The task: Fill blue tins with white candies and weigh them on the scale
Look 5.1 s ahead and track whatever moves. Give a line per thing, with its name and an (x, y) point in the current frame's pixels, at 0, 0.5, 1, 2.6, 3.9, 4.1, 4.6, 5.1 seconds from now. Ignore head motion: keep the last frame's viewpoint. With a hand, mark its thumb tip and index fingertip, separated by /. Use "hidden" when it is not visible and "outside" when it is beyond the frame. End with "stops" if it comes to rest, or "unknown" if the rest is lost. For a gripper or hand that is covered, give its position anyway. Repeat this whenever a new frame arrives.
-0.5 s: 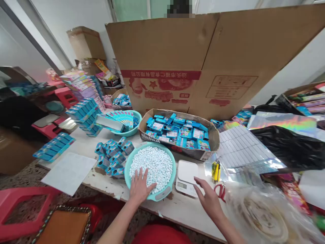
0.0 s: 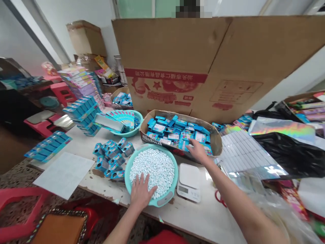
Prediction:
blue candy tin: hidden hidden (189, 138) (173, 173) (160, 165) (160, 166) (159, 162) (163, 164)
left hand: (155, 185)/(147, 174) (153, 185)/(147, 172) (152, 179)/(142, 170) (147, 159)/(149, 161) (149, 147)/(150, 153) (148, 147)/(149, 150) (148, 145)/(150, 148) (145, 149)/(145, 152)
right hand: (186, 145)/(187, 139) (176, 141)/(179, 137) (191, 136)/(196, 133) (171, 169)/(173, 165) (155, 170)/(156, 162) (155, 168)/(155, 161) (155, 166)/(155, 159) (158, 167)/(160, 158)

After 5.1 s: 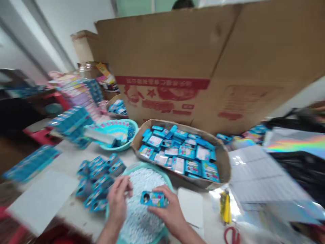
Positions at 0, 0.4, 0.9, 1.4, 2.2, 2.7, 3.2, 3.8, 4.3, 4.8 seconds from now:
blue candy tin: (153, 199) (168, 192) (160, 196) (149, 202) (149, 195) (148, 198) (154, 198) (195, 199) (196, 204) (196, 202)
left hand: (130, 178)/(132, 180) (151, 184)/(153, 178) (140, 184)/(139, 188) (137, 178)/(137, 180) (138, 174)/(138, 177) (141, 172)/(140, 176) (136, 176)/(136, 178) (154, 211)/(150, 194) stops
right hand: (146, 205)/(150, 190) (160, 199)/(165, 186) (156, 199)/(159, 190) (145, 204)/(147, 194) (144, 201)/(145, 191) (145, 202)/(145, 193) (150, 203)/(153, 191) (191, 202)/(194, 193) (196, 207)/(199, 195) (207, 208)/(209, 198)

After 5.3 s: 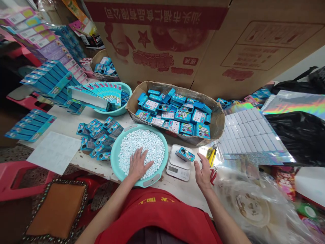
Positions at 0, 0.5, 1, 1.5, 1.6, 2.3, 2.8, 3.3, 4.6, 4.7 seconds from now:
blue candy tin: (185, 155) (181, 151) (152, 149) (144, 154) (144, 154) (186, 158) (187, 157) (187, 157) hidden hidden
left hand: (151, 161)/(147, 150) (152, 158)/(151, 155) (125, 143)/(129, 149) (121, 135)/(128, 144) (121, 134)/(127, 143) (142, 162)/(138, 154) (140, 160)/(140, 155) (139, 160)/(140, 158) (137, 161)/(136, 161) (135, 162)/(137, 159)
right hand: (195, 161)/(197, 153) (180, 154)/(183, 148) (152, 154)/(154, 146) (143, 158)/(143, 151) (143, 158)/(144, 151) (187, 161)/(190, 157) (202, 160)/(202, 158) (205, 161)/(201, 159) unknown

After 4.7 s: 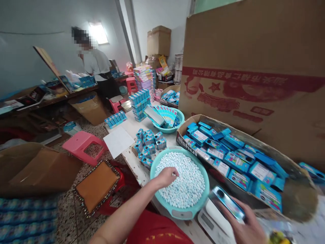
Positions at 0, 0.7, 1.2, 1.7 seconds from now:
blue candy tin: hidden (194, 184) (230, 212) (228, 214)
left hand: (175, 179)/(178, 178) (188, 174)/(193, 177) (169, 181)/(169, 174) (171, 180)/(169, 174)

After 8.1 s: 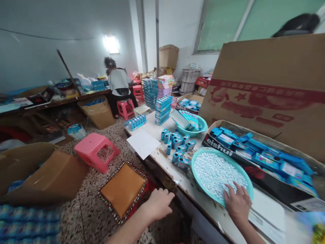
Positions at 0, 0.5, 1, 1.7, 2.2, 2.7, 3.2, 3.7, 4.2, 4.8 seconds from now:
blue candy tin: hidden hidden (248, 144) (261, 145) (277, 182) (258, 184) (243, 173) (239, 168) stops
left hand: (171, 210)/(172, 197) (220, 180)/(209, 164) (219, 174)/(210, 166) (215, 175)/(210, 172) (212, 172)/(208, 169) (213, 171)/(212, 168) (234, 149)/(231, 153) (236, 148)/(232, 150) stops
right hand: (227, 189)/(225, 186) (224, 188)/(223, 182) (248, 144)/(251, 140) (262, 142)/(265, 143) (282, 175)/(270, 170) (263, 175)/(253, 175) (238, 171)/(239, 169) (234, 167)/(235, 165) stops

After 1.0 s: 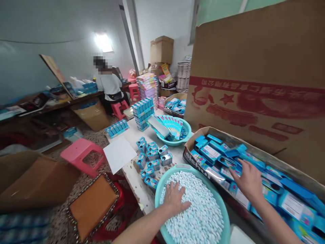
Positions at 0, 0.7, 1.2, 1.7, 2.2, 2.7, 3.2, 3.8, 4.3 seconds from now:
blue candy tin: (233, 165) (249, 170) (259, 241) (228, 240) (211, 217) (205, 210) (206, 211) (208, 210) (203, 211)
left hand: (191, 204)/(185, 189) (186, 205)/(183, 198) (182, 200)/(182, 193) (183, 200)/(183, 195) (200, 183)/(197, 187) (202, 181)/(199, 183) (203, 181)/(200, 182) (203, 182)/(199, 183) (204, 181)/(202, 185)
right hand: (232, 166)/(238, 160) (248, 168)/(256, 166) (265, 235)/(253, 215) (235, 229)/(227, 219) (203, 215)/(207, 209) (197, 209)/(202, 203) (198, 208)/(203, 201) (198, 209)/(203, 201) (196, 210)/(198, 201)

